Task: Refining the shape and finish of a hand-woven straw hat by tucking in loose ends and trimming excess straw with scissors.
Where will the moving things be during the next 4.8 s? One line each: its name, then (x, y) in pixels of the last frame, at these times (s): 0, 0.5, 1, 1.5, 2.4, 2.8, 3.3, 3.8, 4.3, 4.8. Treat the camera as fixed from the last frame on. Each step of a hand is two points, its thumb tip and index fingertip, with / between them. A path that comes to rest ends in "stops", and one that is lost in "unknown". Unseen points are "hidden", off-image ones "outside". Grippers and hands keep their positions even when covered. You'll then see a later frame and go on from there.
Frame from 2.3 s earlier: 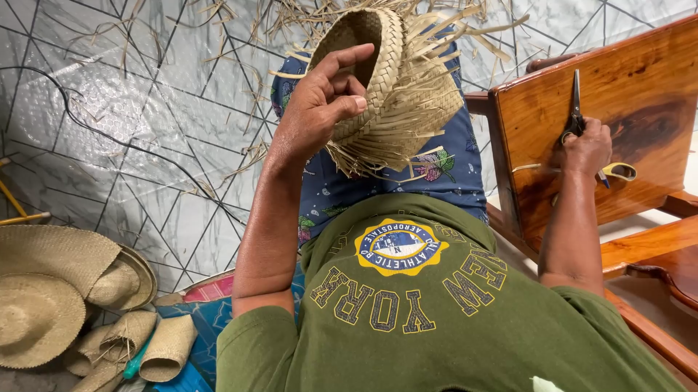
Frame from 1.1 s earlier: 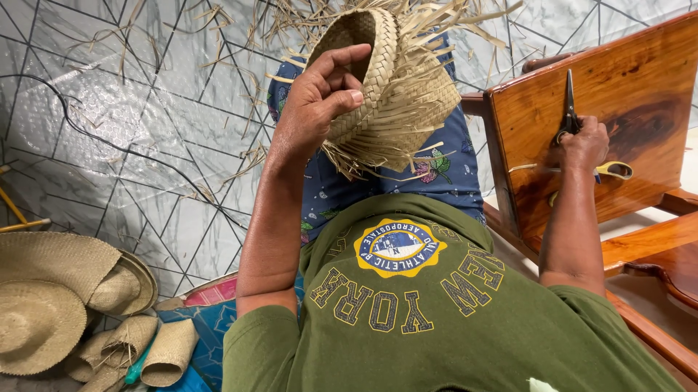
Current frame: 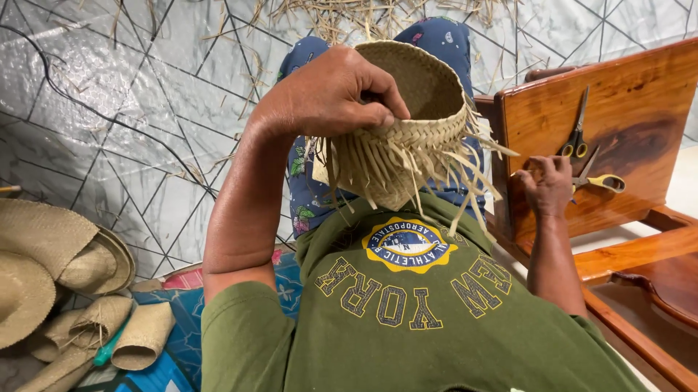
woven straw hat: (398, 122) (409, 117) (438, 95) outside outside (338, 42) outside outside outside (460, 31)
blue-capped pen tool with metal tip: hidden hidden hidden hidden (431, 71) hidden hidden hidden (432, 41) (445, 42)
long straw strip: hidden hidden hidden hidden hidden hidden hidden (343, 40) outside outside
left hand: (380, 122)/(400, 115) (400, 129)/(415, 100) (400, 106)/(392, 109) (320, 47)/(324, 61) (262, 47)/(268, 46) (297, 56)/(302, 59) (289, 13)/(289, 17) (291, 8)/(287, 12) (301, 25)/(301, 42) (434, 102)/(401, 107)
right hand: (521, 171)/(531, 165) (529, 173)/(531, 171) (610, 131)/(612, 133) (601, 138)/(632, 129) (423, 72)/(421, 64) (423, 45)/(422, 45) (435, 44)/(436, 46) (357, 49)/(364, 40) (431, 2)/(432, 3) outside

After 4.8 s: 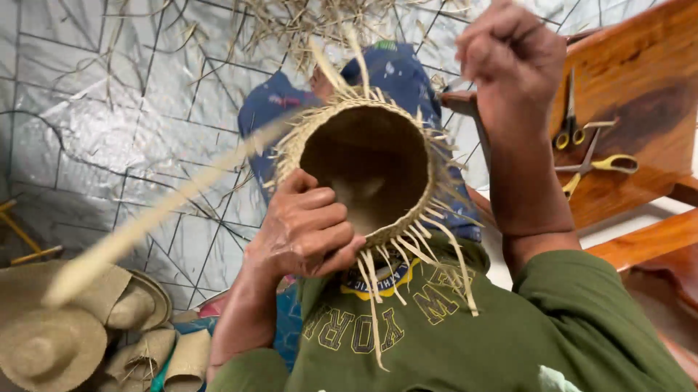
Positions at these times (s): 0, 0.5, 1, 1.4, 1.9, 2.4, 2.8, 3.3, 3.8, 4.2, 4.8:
woven straw hat: (362, 169) (354, 197) (351, 198) (349, 184) (359, 201) (359, 201) (359, 201) (353, 183) (348, 200) (338, 206) (349, 209)
blue-capped pen tool with metal tip: (418, 88) (422, 107) (429, 140) (436, 147) hidden hidden hidden hidden hidden hidden (463, 169)
long straw strip: (185, 196) (269, 217) (402, 112) (402, 106) (247, 246) (203, 203) (277, 234) (200, 230) (263, 200) (349, 138) (381, 170)
left hand: (365, 228)/(332, 242) (362, 175)/(363, 158) (325, 187)/(341, 174) (349, 162)/(355, 145) (366, 152)/(366, 140) (379, 154)/(384, 133) (374, 161)/(366, 153) (336, 162)/(334, 149) (260, 169)/(269, 166) (331, 166)/(332, 145) (339, 188)/(336, 179)
right hand: (473, 44)/(473, 43) (382, 169)/(383, 171) (405, 150)/(406, 159) (403, 152)/(415, 153) (392, 146)/(400, 128) (386, 151)/(387, 153) (380, 149)/(371, 154) (390, 199)/(388, 164) (390, 186)/(377, 168) (400, 183)/(385, 167) (406, 219)/(395, 212)

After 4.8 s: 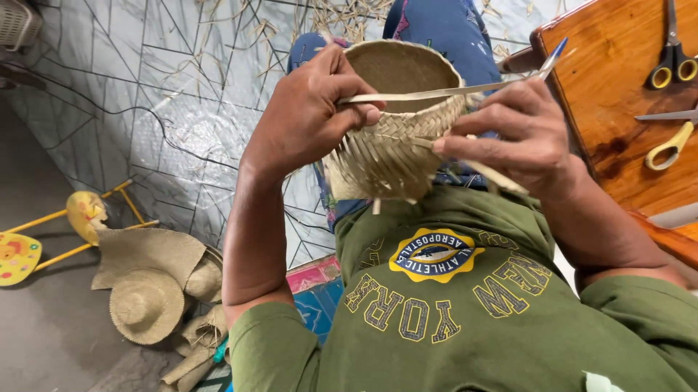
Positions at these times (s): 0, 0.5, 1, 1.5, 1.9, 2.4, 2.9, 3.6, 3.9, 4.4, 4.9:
woven straw hat: (393, 118) (368, 90) (371, 83) (368, 86) (368, 100) (367, 102) (364, 102) (367, 98) (371, 100) (369, 99) (363, 101)
blue-capped pen tool with metal tip: (523, 87) (506, 60) (514, 69) (503, 62) (494, 55) (504, 78) (498, 65) (506, 86) (478, 58) (462, 62) (468, 70)
long straw strip: (425, 95) (394, 63) (400, 48) (397, 72) (370, 89) (370, 86) (379, 102) (383, 96) (378, 97) stops
left hand: (377, 115)/(374, 106) (344, 98)/(340, 104) (348, 82)/(344, 87) (353, 94)/(350, 95) (348, 99)/(345, 100) (359, 101)/(354, 100) (372, 100)/(366, 107) (377, 98)/(372, 106) (379, 108)/(369, 110) (377, 107)/(369, 111) (381, 103)/(372, 105)
right hand: (451, 151)/(438, 144) (424, 100)/(413, 100) (425, 118)/(416, 116) (491, 79)/(484, 66) (406, 93)/(425, 92) (409, 79)/(435, 93) (399, 96)/(423, 95) (405, 87)/(425, 90) (403, 95)/(425, 93) (395, 103)/(417, 94) (389, 100)/(411, 97)

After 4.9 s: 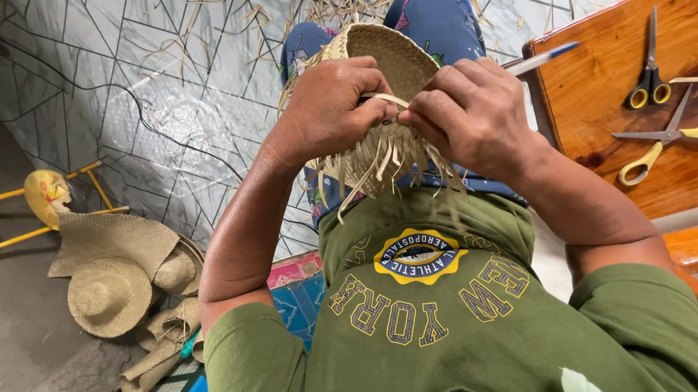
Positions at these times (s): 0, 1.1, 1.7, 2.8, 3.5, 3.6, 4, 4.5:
blue-capped pen tool with metal tip: (483, 81) (471, 95) (466, 92) (464, 92) (463, 95) (472, 94) (473, 91) (479, 84)
long straw strip: (384, 98) (392, 101) (393, 100) (391, 102) (306, 120) (324, 95) (397, 68) (312, 106)
left hand: (388, 107)/(378, 108) (397, 111)/(390, 108) (397, 107)/(391, 108) (392, 107)/(385, 108) (252, 198)/(232, 192) (240, 208)/(221, 191) (263, 141)/(262, 111) (184, 188)/(163, 172)
right hand: (398, 105)/(421, 104) (438, 117)/(427, 118) (424, 112)/(426, 99) (434, 101)/(434, 95) (438, 96)/(439, 92) (436, 99)/(439, 92) (427, 108)/(428, 98) (449, 88)/(438, 77)

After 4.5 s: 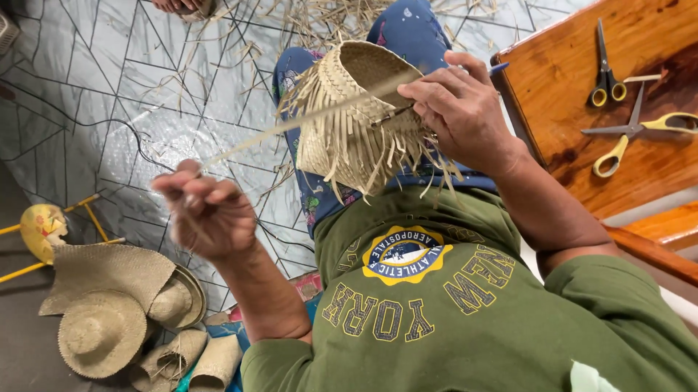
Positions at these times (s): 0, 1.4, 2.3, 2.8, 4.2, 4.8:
woven straw hat: (358, 114) (344, 123) (335, 119) (331, 119) stops
blue-capped pen tool with metal tip: (440, 96) (400, 95) (388, 77) (385, 81) (389, 98) (389, 102)
long straw strip: (294, 122) (315, 174) (307, 193) (309, 157) (320, 150) (320, 148)
left hand: (176, 199)/(157, 183) (286, 174)/(287, 174) (298, 175)/(295, 173) (309, 160)/(306, 157) (321, 161)/(315, 157) (324, 162)/(317, 160)
right hand: (414, 101)/(404, 92) (361, 104)/(364, 100) (357, 91)/(359, 90) (354, 95)/(359, 94) (365, 104)/(371, 106) (368, 109)/(373, 106)

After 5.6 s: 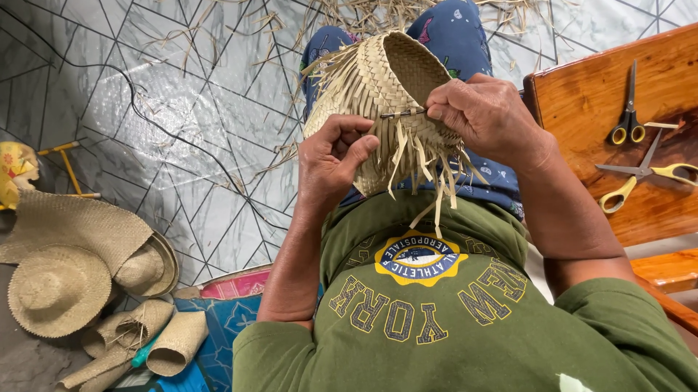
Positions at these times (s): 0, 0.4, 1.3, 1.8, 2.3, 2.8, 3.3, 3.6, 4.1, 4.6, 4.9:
woven straw hat: (384, 109) (385, 107) (388, 106) (409, 111) (421, 112) (414, 114) (425, 114) (430, 113) (419, 114) stops
blue-capped pen tool with metal tip: (453, 105) (453, 104) (453, 108) (468, 115) (487, 122) (496, 110) (500, 113) (501, 115) (513, 112) (508, 120) (508, 127)
long straw strip: (373, 128) (374, 126) (378, 124) (343, 197) (354, 185) (363, 190) (373, 180) (381, 181) (361, 202) (364, 210) (366, 213)
left hand: (375, 144)/(370, 131) (372, 145)/(370, 134) (375, 132)/(373, 130) (420, 120)/(408, 91) (428, 156)/(438, 94) (401, 143)/(417, 91) (413, 112)/(434, 113) (431, 125)/(418, 125) (416, 133)/(435, 95) (410, 135)/(415, 120) (407, 138)/(412, 120)
right hand: (431, 110)/(437, 106) (424, 114)/(431, 106) (426, 117)/(433, 108) (437, 123)/(437, 115) (453, 125)/(454, 117) (465, 120)/(467, 112) (469, 118)/(474, 114) (468, 122)/(472, 116) (461, 115)/(466, 117) (468, 120)/(475, 118) (471, 124)/(472, 123)

